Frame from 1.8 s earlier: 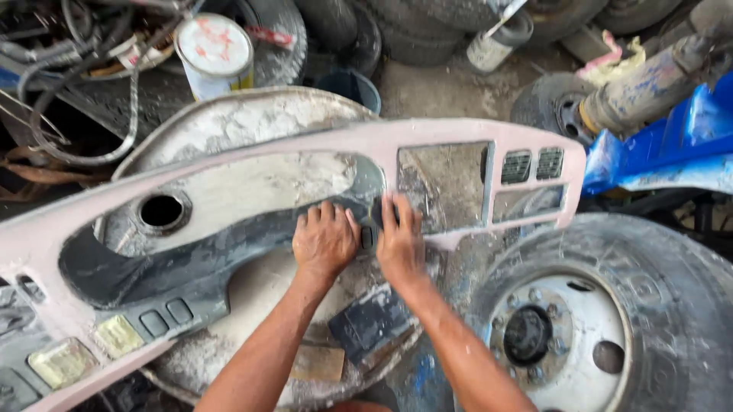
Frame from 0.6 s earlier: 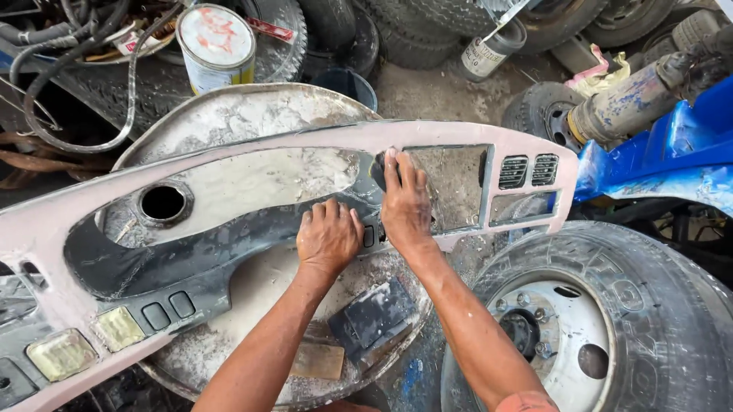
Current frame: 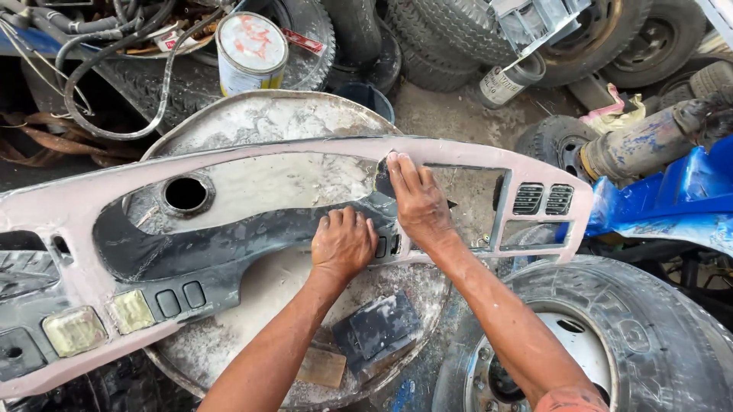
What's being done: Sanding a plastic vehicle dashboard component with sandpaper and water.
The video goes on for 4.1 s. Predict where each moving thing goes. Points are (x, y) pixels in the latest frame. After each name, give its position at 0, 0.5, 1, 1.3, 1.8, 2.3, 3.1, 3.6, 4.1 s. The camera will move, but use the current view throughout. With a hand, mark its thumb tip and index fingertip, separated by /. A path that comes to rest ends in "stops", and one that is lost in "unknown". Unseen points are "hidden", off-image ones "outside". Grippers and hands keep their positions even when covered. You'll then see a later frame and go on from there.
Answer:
pink and gray plastic dashboard panel: (323, 213) (317, 210) (311, 211) (310, 211) (306, 217) (306, 209) (294, 216) (335, 230) (326, 186)
folded black sandpaper with yellow backing: (389, 177) (406, 179) (343, 170) (399, 168) (350, 163) (366, 159) (247, 190) (295, 255) outside
left hand: (371, 219)/(357, 224) (371, 220)/(356, 224) (371, 222)/(356, 225) (370, 221)/(354, 222) (371, 224)/(354, 225) (373, 225)/(357, 228) (370, 222)/(362, 213) (283, 246)/(287, 219) outside
right hand: (411, 189)/(398, 156) (413, 183)/(400, 156) (366, 174)/(349, 145) (407, 167)/(386, 141) (380, 160)/(351, 141) (378, 164)/(345, 140) (265, 209)/(229, 176) (325, 268)/(324, 219) (442, 208)/(451, 188)

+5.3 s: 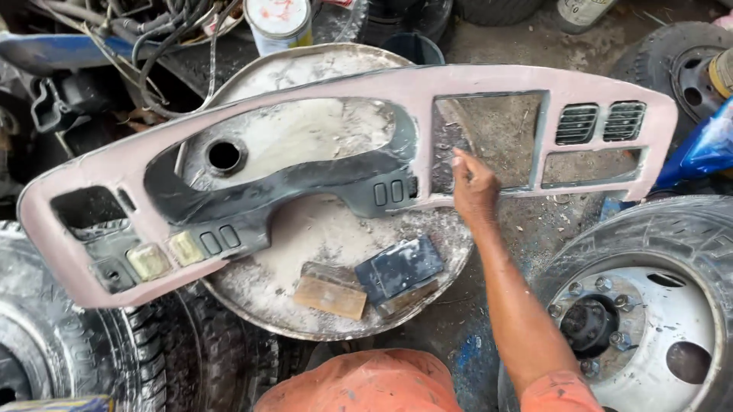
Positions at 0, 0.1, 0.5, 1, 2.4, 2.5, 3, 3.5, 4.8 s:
pink and gray plastic dashboard panel: (361, 166) (364, 172) (378, 168) (391, 164) (413, 158) (411, 169) (427, 168) (427, 164) (431, 171)
folded black sandpaper with yellow backing: (32, 238) (43, 216) (432, 88) (471, 84) (468, 94) (442, 116) (529, 103) (501, 98) (539, 95)
right hand: (456, 160)/(454, 151) (443, 166)/(439, 158) (411, 188)/(430, 193) (421, 181)/(435, 186) (432, 159)/(440, 165) (432, 162)/(443, 165) (440, 163)/(453, 163) stops

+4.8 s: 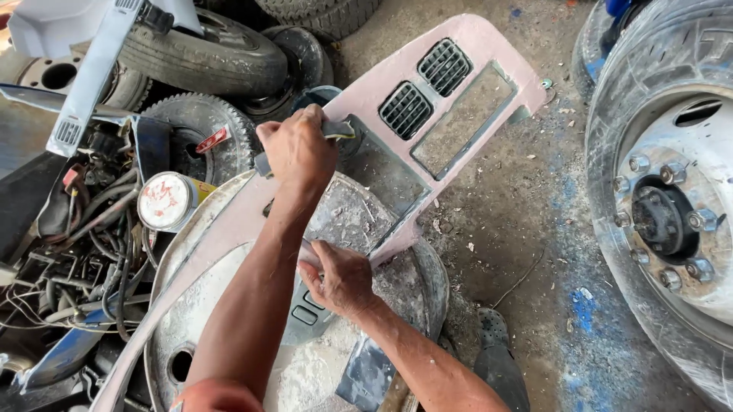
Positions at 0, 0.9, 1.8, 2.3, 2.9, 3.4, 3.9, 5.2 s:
pink and gray plastic dashboard panel: (292, 280) (280, 286) (290, 283) (286, 313) (286, 313) (301, 308) (294, 341) (328, 327)
folded black sandpaper with yellow backing: (323, 133) (252, 156) (320, 97) (213, 223) (454, 192) (511, 249) (487, 295) (458, 266)
left hand: (317, 138)/(316, 132) (270, 162)/(248, 156) (331, 126)/(316, 107) (222, 217)/(228, 208) (444, 192)/(482, 207) (385, 275)/(388, 262) (402, 319)/(394, 295) (415, 302)/(407, 284)
right hand: (298, 261)/(311, 246) (301, 260)/(316, 251) (302, 263)/(315, 249) (315, 279)/(329, 226) (438, 267)/(451, 224) (515, 282)/(525, 217) (487, 327)/(494, 264) (423, 289)/(450, 249)

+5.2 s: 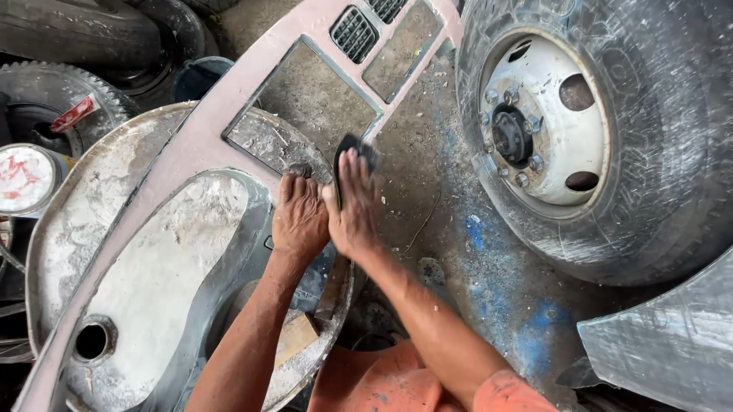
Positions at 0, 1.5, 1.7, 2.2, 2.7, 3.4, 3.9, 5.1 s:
pink and gray plastic dashboard panel: (243, 235) (248, 229) (249, 226) (247, 223) (247, 225) (242, 225) (234, 245) (232, 274)
folded black sandpaper with yellow backing: (354, 164) (376, 126) (370, 148) (389, 107) (369, 133) (354, 171) (428, 160) (355, 178)
left hand: (323, 207)/(314, 193) (330, 207)/(314, 195) (333, 205)/(317, 194) (332, 207)/(313, 196) (331, 209)/(312, 193) (327, 206)/(309, 195) (320, 210)/(304, 204) (320, 229)/(302, 218)
right hand: (327, 187)/(346, 153) (344, 158)/(373, 125) (346, 161)/(371, 126) (359, 132)/(386, 104) (348, 141)/(372, 112) (345, 194)/(354, 151) (423, 171)/(423, 148) (361, 205)/(346, 157)

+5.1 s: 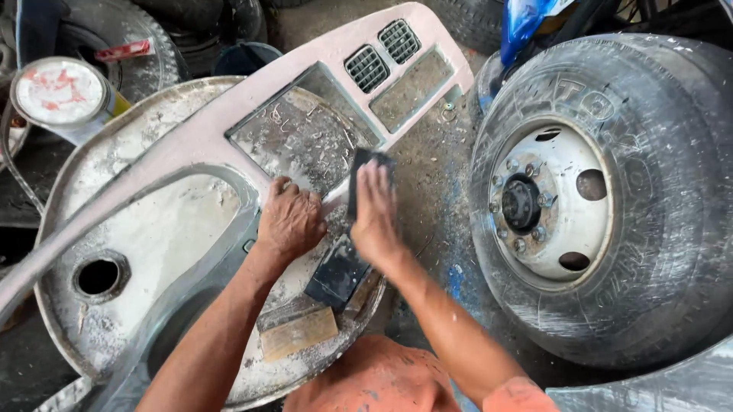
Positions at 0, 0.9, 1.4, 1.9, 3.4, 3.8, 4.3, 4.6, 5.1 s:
pink and gray plastic dashboard panel: (227, 235) (218, 240) (217, 237) (212, 235) (228, 253) (231, 251) (268, 257) stops
folded black sandpaper with yellow backing: (370, 181) (430, 173) (417, 153) (350, 186) (376, 163) (373, 180) (389, 120) (378, 131) (365, 148)
left hand: (322, 218)/(307, 203) (305, 212)/(292, 205) (309, 211)/(296, 209) (306, 209)/(298, 207) (315, 216)/(295, 203) (281, 185)/(235, 173) (315, 188)/(283, 177) (357, 151)/(350, 155) (337, 150)/(342, 148)
right hand: (366, 208)/(369, 159) (427, 186)/(421, 174) (407, 169)/(408, 173) (354, 206)/(345, 162) (397, 177)/(367, 151) (413, 186)/(362, 173) (409, 134)/(378, 134) (396, 123)/(368, 134) (386, 155)/(357, 150)

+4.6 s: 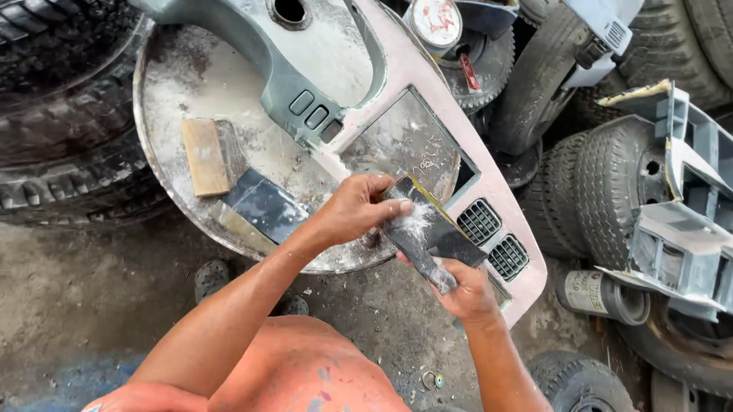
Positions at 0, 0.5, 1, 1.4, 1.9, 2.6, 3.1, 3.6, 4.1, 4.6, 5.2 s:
pink and gray plastic dashboard panel: (292, 78) (292, 78) (300, 73) (297, 69) (291, 66) (296, 61) (294, 61) (300, 83) (300, 83) (294, 73) (308, 74)
folded black sandpaper with yellow backing: (431, 232) (411, 216) (391, 230) (386, 208) (390, 231) (375, 204) (394, 239) (432, 209) (427, 246) (376, 225) (390, 225)
left hand: (407, 202)/(402, 202) (407, 185)/(409, 196) (376, 142)/(367, 97) (360, 150)/(364, 100) (358, 146)/(361, 97) (357, 142)/(361, 91) (358, 142)/(362, 88) (377, 152)/(372, 109) (415, 224)/(418, 220) (352, 104)/(344, 83) (344, 96)/(329, 88)
right hand: (441, 255)/(426, 227) (404, 243)/(408, 195) (382, 252)/(382, 218) (377, 233)/(377, 198) (380, 248)/(381, 212) (367, 229)/(360, 197) (395, 251)/(387, 220) (417, 225)/(426, 193) (414, 242)/(421, 219) (388, 240)/(380, 211) (389, 229)/(393, 207)

